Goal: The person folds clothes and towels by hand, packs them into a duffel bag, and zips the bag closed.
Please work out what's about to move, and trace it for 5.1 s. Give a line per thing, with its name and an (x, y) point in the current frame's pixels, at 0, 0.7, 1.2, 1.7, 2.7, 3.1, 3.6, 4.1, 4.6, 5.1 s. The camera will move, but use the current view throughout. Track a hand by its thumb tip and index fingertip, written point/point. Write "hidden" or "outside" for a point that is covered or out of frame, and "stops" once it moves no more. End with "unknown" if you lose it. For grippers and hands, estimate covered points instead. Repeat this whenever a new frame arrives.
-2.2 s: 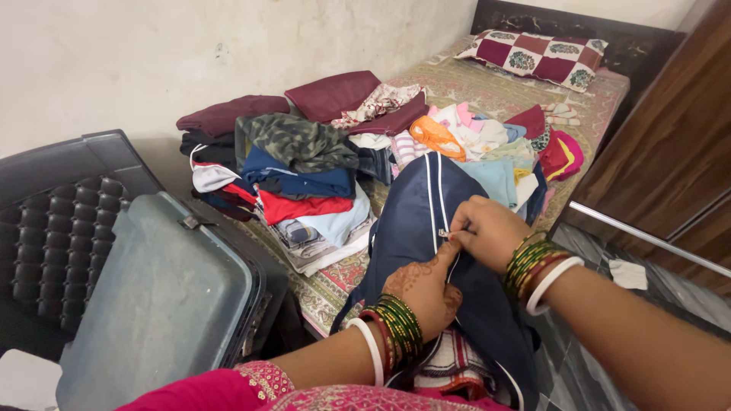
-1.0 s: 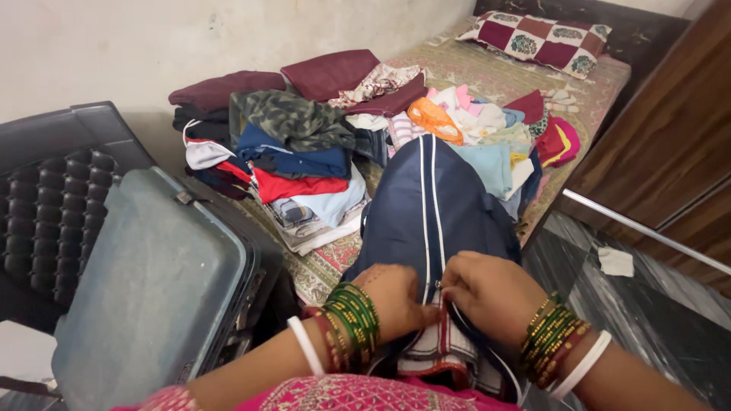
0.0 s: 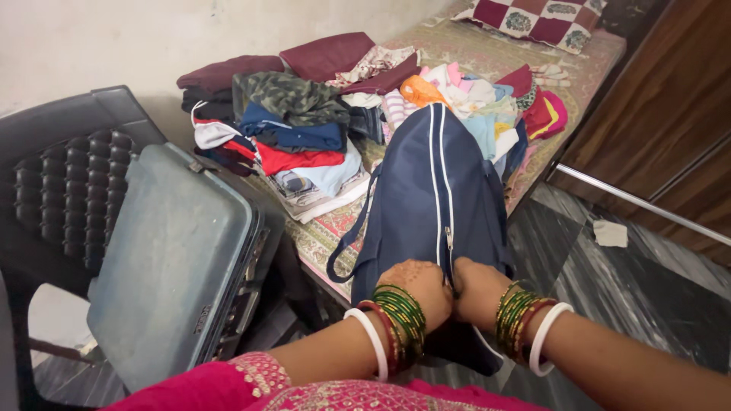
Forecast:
navy duffel bag with white piping: (436, 215) (441, 212) (430, 214) (431, 213) (427, 211) (426, 212) (427, 217) (427, 210) (424, 162) (414, 165)
left hand: (445, 287)/(433, 289) (449, 275)/(439, 292) (451, 297)/(423, 288) (455, 302)/(427, 296) (434, 296)/(423, 320) (445, 273)/(421, 267) (416, 285)/(395, 262) (384, 266)/(395, 271) (395, 177)/(413, 208) (384, 201)/(355, 201)
right hand: (445, 298)/(463, 286) (459, 275)/(449, 260) (435, 236)/(453, 217) (442, 218)/(445, 223) (445, 297)/(446, 304) (441, 310)/(439, 301) (444, 333)/(482, 261) (445, 300)/(479, 276) (443, 203)/(454, 191) (441, 204)/(474, 176)

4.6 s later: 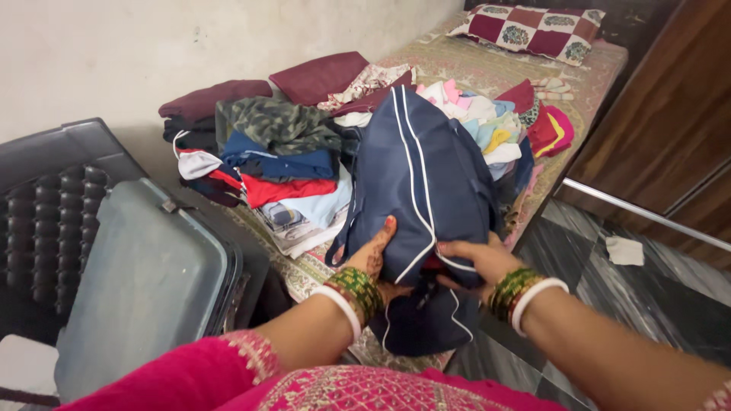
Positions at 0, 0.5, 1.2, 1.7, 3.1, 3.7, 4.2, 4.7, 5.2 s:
navy duffel bag with white piping: (420, 200) (410, 202) (402, 195) (398, 193) (406, 205) (409, 206) (419, 204) stops
left hand: (389, 216)/(409, 245) (378, 240)/(348, 238) (409, 233)/(436, 215) (415, 235)/(430, 222) (408, 264)/(401, 261) (428, 267)/(414, 259) (426, 264)/(414, 260) (426, 270)/(415, 260) (429, 269)/(412, 269)
right hand: (440, 246)/(452, 230) (438, 245)/(473, 214) (423, 250)/(417, 238) (425, 232)/(426, 229) (435, 265)/(444, 255) (448, 282)/(438, 259) (424, 327)/(418, 327) (429, 316)/(430, 311) (428, 336)/(426, 334)

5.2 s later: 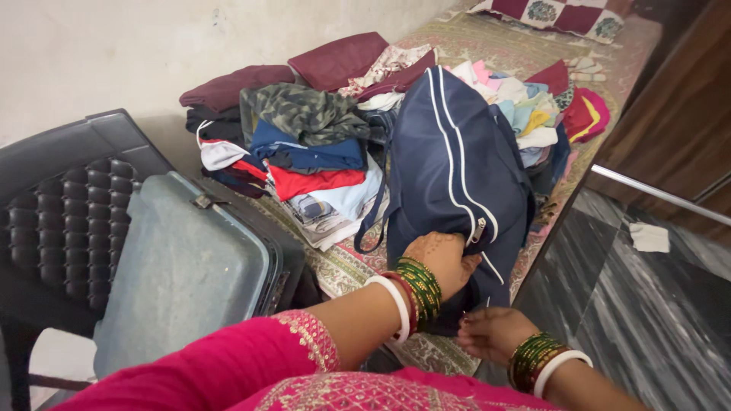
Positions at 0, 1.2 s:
left hand: (480, 257)/(459, 257) (460, 295)/(445, 285)

